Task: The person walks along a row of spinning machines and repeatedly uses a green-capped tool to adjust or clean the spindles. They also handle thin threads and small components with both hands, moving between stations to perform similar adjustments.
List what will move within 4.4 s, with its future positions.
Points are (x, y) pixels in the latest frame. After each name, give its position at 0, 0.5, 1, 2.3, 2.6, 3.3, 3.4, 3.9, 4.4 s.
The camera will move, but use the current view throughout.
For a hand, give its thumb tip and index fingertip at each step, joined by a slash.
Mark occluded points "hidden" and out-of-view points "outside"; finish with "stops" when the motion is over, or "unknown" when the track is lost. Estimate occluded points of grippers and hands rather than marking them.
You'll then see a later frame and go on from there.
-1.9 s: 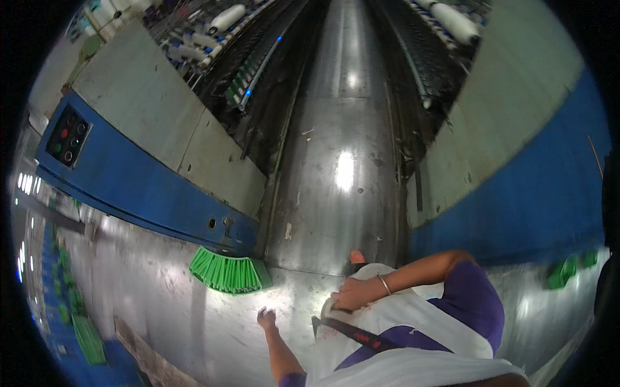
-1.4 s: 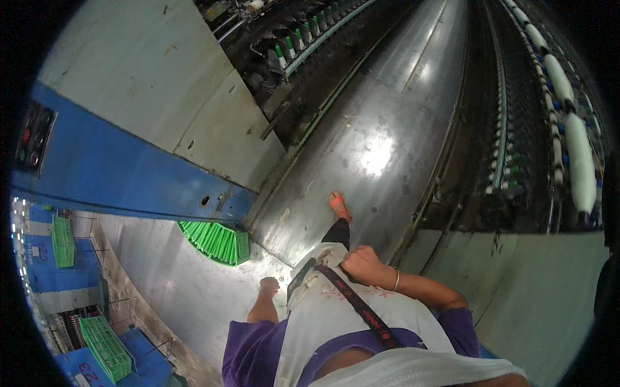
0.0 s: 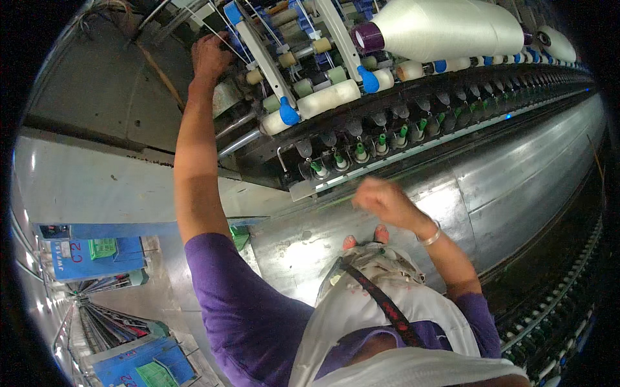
thin wooden stick: (595, 156) (595, 156) hidden hidden hidden (420, 176) (416, 170) (398, 164) (377, 134)
left hand: (221, 51)/(226, 30) (222, 43)/(223, 19) (286, 19)/(279, 10) (305, 272)/(304, 260) (354, 244)/(356, 230) (372, 111)/(381, 110) (362, 104)/(367, 100) (354, 105)/(356, 103) (356, 127)/(368, 123)
right hand: (363, 202)/(360, 201) (312, 78)/(295, 72) (321, 87)/(302, 81) (271, 152)/(265, 146) (566, 326)/(570, 320) (432, 201)/(426, 189) (439, 206)/(433, 196) (411, 195)/(407, 197) (379, 157)/(376, 164)

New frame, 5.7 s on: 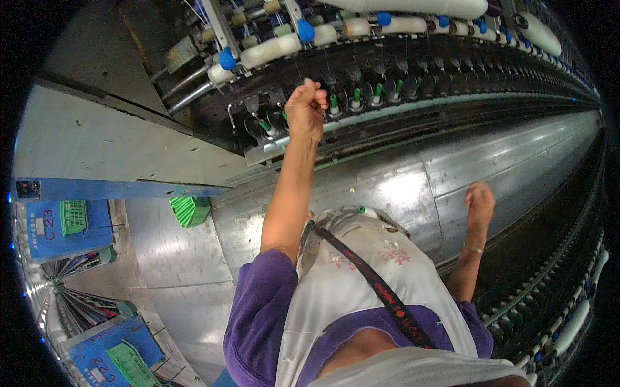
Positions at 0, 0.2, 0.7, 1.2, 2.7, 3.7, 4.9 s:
thin wooden stick: (552, 199) (569, 219) (557, 139) hidden hidden hidden hidden
left hand: (308, 81)/(318, 85) (334, 123)/(328, 115) (332, 171)/(330, 163) (273, 55)/(272, 32) (251, 86)/(233, 69) (267, 109)/(275, 104) (264, 246)/(268, 240)
right hand: (476, 187)/(471, 190) (541, 188)/(541, 192) (524, 115)/(526, 108) (396, 222)/(391, 230) (322, 112)/(319, 118) (285, 60)/(283, 61) (243, 70)/(240, 73)

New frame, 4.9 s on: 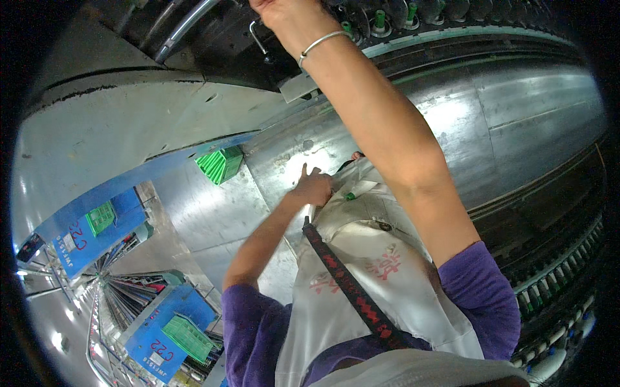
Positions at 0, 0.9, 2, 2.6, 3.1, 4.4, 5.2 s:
left hand: (323, 200)/(326, 191) outside (406, 47)/(409, 39) outside (369, 148)/(367, 150) unknown
right hand: outside (285, 9)/(287, 14) outside outside (446, 109)/(434, 100) (564, 146)/(561, 145) (584, 124)/(582, 123)

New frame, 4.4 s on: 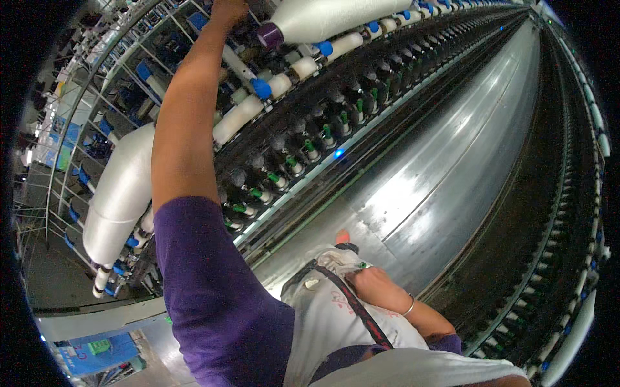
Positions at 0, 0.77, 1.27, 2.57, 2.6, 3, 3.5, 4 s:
left hand: (234, 8)/(231, 5) (234, 68)/(235, 52) (270, 58)/(268, 51) (279, 98)/(287, 96) (278, 95)/(287, 93) (319, 128)/(320, 126) (287, 101)/(289, 93) (387, 188)/(391, 181)
right hand: (355, 284)/(355, 283) (393, 231)/(392, 232) (409, 219)/(402, 219) (297, 89)/(303, 93) (299, 89)/(305, 94) (306, 83)/(313, 91) (296, 82)/(298, 88) (377, 148)/(375, 150)

